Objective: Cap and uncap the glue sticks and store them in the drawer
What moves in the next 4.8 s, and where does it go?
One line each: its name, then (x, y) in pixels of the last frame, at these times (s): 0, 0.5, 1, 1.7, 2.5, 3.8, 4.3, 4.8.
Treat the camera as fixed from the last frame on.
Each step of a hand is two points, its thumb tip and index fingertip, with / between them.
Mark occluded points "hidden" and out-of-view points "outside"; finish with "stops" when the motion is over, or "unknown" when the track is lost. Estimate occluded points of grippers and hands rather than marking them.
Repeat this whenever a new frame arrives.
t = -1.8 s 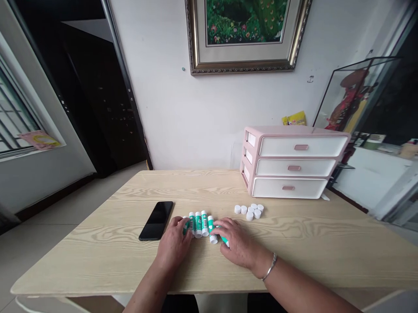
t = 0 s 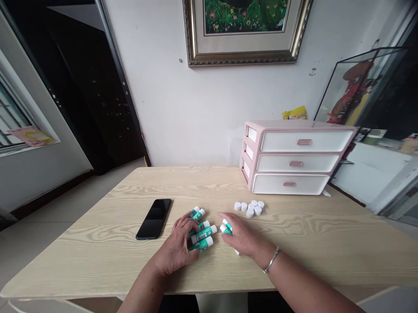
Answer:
green and white glue stick: (198, 217) (201, 213) (204, 211) stops
green and white glue stick: (228, 235) (219, 229) stops
green and white glue stick: (229, 227) (220, 218) (221, 225) stops
left hand: (190, 250)/(200, 233) (201, 246)/(203, 216) (205, 249)/(204, 218) (194, 220)/(195, 218) (197, 197)/(204, 216) (169, 174)/(183, 206) (170, 171)/(182, 202) (170, 175)/(183, 203)
right hand: (226, 231)/(216, 212) (212, 219)/(208, 198) (212, 214)/(207, 198) (220, 210)/(218, 209) (221, 193)/(218, 208) (237, 172)/(231, 202) (240, 167)/(233, 194) (243, 168)/(234, 195)

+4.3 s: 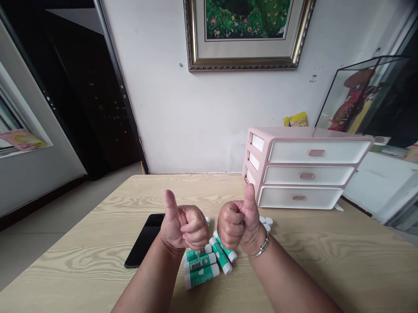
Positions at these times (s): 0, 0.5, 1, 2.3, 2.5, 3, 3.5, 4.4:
left hand: (167, 191)/(180, 228) (166, 194)/(182, 230) (163, 197)/(188, 225) (178, 201)/(189, 234) (176, 200)/(188, 233) (171, 200)/(186, 233) (174, 197)/(186, 230) (196, 238)/(192, 251)
right hand: (248, 184)/(242, 218) (252, 185)/(243, 219) (250, 184)/(240, 216) (244, 192)/(238, 227) (247, 191)/(239, 224) (250, 191)/(242, 223) (252, 190)/(242, 222) (257, 207)/(265, 219)

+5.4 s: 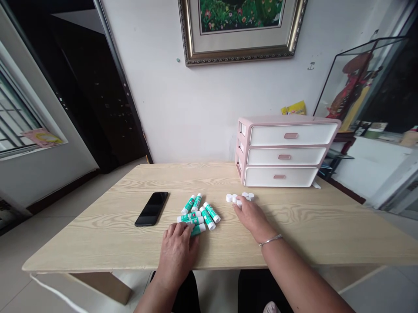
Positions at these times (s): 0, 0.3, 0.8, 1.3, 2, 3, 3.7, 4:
green and white glue stick: (195, 230) (196, 234) (198, 234) (200, 230) (205, 224) (192, 233) (185, 235) (184, 235)
white glue stick cap: (239, 203) (239, 204) (240, 205) (213, 206) (209, 215) (196, 222) (186, 227) (186, 227)
right hand: (235, 204)/(236, 199) (236, 205)/(238, 200) (239, 204)/(239, 203) (217, 204)/(211, 203) (213, 213)/(207, 207) (211, 220)/(206, 211) (211, 215)/(207, 214) (210, 216)/(207, 216)

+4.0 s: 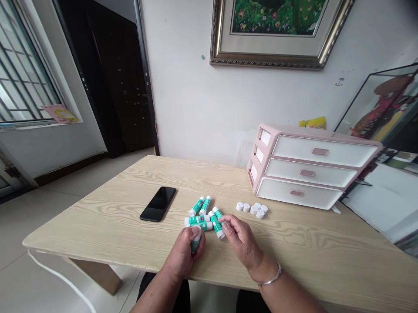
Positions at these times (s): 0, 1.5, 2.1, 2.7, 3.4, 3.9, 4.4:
green and white glue stick: (195, 242) (253, 212) (237, 218) (237, 223) stops
white glue stick cap: (197, 232) (251, 201) (232, 211) (229, 212) stops
left hand: (198, 226)/(199, 248) (213, 236)/(219, 235) (217, 237)/(219, 245) (221, 238)/(224, 227) (213, 236)/(211, 230) (213, 235)/(209, 233) (210, 227)/(209, 218)
right hand: (223, 224)/(218, 224) (244, 207)/(244, 205) (235, 213)/(236, 210) (241, 208)/(238, 202) (240, 210)/(239, 207) (241, 210)/(240, 209) (238, 205)/(236, 205)

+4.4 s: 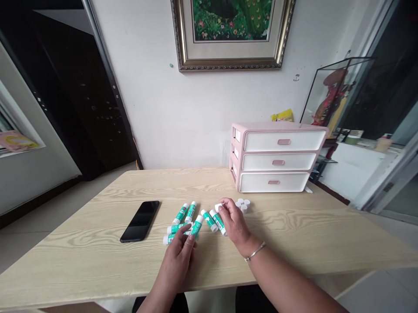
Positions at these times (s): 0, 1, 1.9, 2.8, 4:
green and white glue stick: (195, 229) (203, 224) (201, 230) (185, 243) (200, 233)
white glue stick cap: (219, 207) (210, 214) (204, 222) (186, 233) (200, 224)
left hand: (194, 233)/(194, 223) (204, 230)/(207, 229) (205, 235)/(206, 240) (186, 224)/(191, 246) (191, 228)/(203, 214)
right hand: (220, 205)/(218, 205) (215, 211)/(210, 210) (208, 223)/(199, 215) (214, 216)/(209, 216) (198, 239)/(202, 235)

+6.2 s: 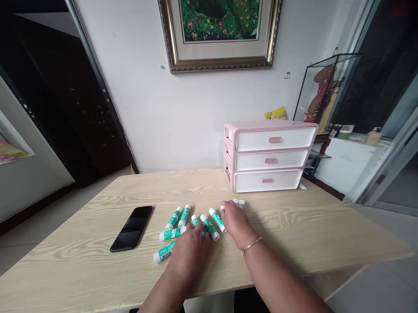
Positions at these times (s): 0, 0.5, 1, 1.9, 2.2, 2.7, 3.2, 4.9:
green and white glue stick: (197, 223) (197, 225) (196, 227) (194, 230) (192, 230) (185, 239) (177, 238) (191, 231)
white glue stick cap: (223, 207) (223, 205) (214, 203) (202, 215) (199, 219) (192, 224) (180, 226) (189, 219)
left hand: (205, 233)/(206, 229) (196, 232)/(198, 228) unknown
right hand: (224, 209)/(221, 207) (222, 206)/(220, 201) (214, 201)/(214, 198) (204, 213)/(202, 209) (201, 220)/(198, 213) (206, 214)/(203, 211) (209, 210)/(208, 214) (195, 239)/(190, 226)

